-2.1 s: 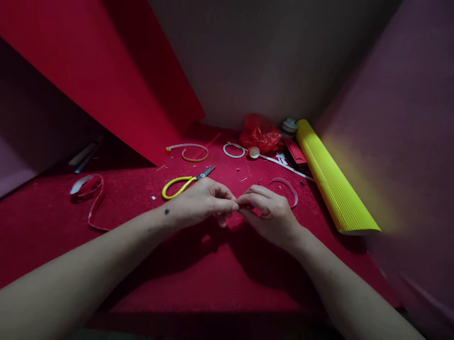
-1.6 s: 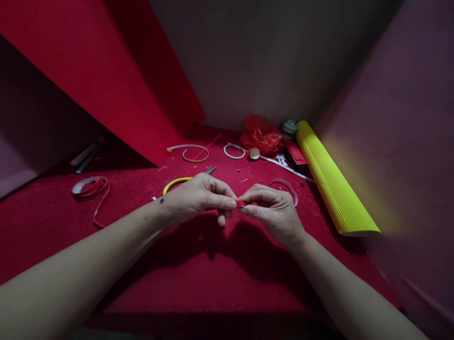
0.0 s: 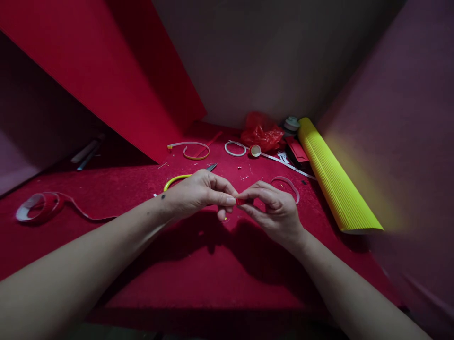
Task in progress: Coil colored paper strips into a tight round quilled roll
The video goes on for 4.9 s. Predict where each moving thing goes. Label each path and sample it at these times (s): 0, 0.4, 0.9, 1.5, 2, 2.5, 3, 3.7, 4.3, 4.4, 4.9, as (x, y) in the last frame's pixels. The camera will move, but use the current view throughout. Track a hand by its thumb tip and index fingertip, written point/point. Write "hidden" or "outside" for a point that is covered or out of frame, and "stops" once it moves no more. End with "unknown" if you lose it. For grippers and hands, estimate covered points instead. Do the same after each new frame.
right hand: (240, 205)/(236, 201) (240, 206)/(241, 198) (239, 204)/(245, 193) (241, 200)/(237, 199) (241, 203)/(242, 196) (241, 202)/(245, 193) (242, 202)/(238, 199) (241, 205)/(241, 198) (241, 207)/(244, 195) (241, 205)/(245, 195) (241, 201)/(233, 200)

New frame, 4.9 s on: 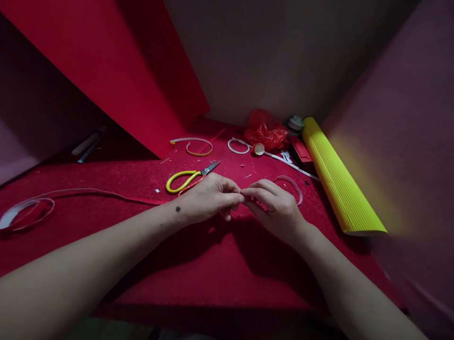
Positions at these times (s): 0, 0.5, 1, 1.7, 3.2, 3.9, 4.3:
right hand: (246, 199)/(238, 198) (247, 200)/(244, 194) (248, 200)/(246, 191) (248, 203)/(249, 192) (247, 198)/(242, 197) stops

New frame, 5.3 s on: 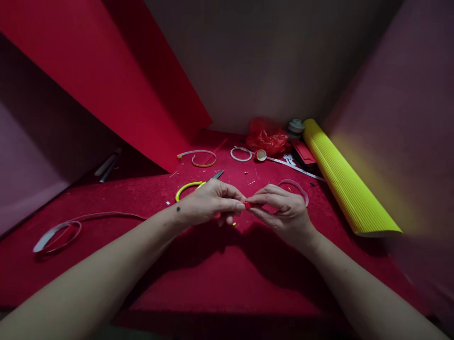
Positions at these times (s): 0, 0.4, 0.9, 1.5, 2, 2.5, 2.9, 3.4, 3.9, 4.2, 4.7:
right hand: (252, 207)/(246, 205) (252, 210)/(249, 202) (249, 206)/(245, 201) (251, 208)/(249, 203) (250, 208)/(252, 198) (245, 209)/(243, 212) (250, 207)/(247, 204) (250, 209)/(248, 202) (250, 208)/(248, 213) (253, 205)/(247, 202) (251, 210)/(247, 203)

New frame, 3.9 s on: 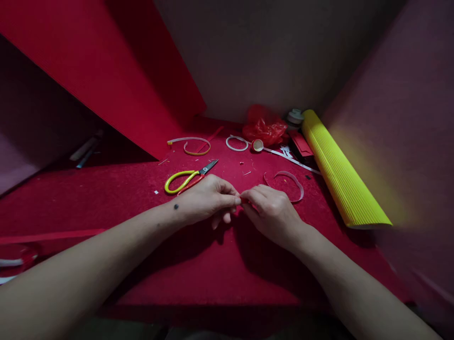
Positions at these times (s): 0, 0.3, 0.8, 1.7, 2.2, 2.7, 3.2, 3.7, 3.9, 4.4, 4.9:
left hand: (243, 201)/(241, 208) (242, 195)/(242, 199) (244, 199)/(242, 207) (242, 197)/(243, 199) (242, 197)/(243, 200) (243, 197)/(249, 199) (244, 200)/(242, 205) (242, 196)/(241, 199) (242, 197)/(244, 198) (244, 199)/(241, 202) (241, 200)/(239, 203)
right hand: (244, 199)/(241, 205) (247, 196)/(242, 193) (246, 202)/(242, 194) (247, 194)/(242, 193) (244, 197)/(242, 192) (245, 199)/(244, 191) (242, 197)/(237, 201) (245, 198)/(241, 195) (245, 199)/(242, 194) (244, 197)/(239, 196) (243, 201)/(239, 199)

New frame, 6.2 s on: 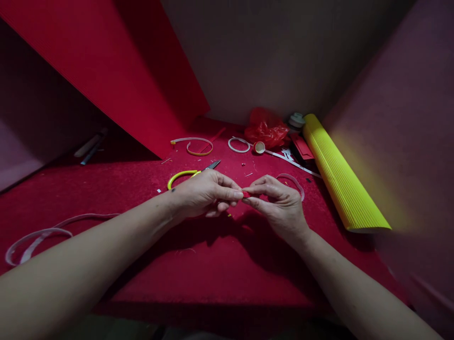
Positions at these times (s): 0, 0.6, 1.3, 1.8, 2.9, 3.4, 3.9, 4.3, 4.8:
right hand: (245, 199)/(243, 192) (244, 198)/(239, 199) (246, 202)/(245, 193) (245, 197)/(241, 192) (245, 200)/(242, 195) (245, 199)/(241, 193) (244, 203)/(239, 200) (246, 202)/(243, 196) (243, 200)/(239, 203)

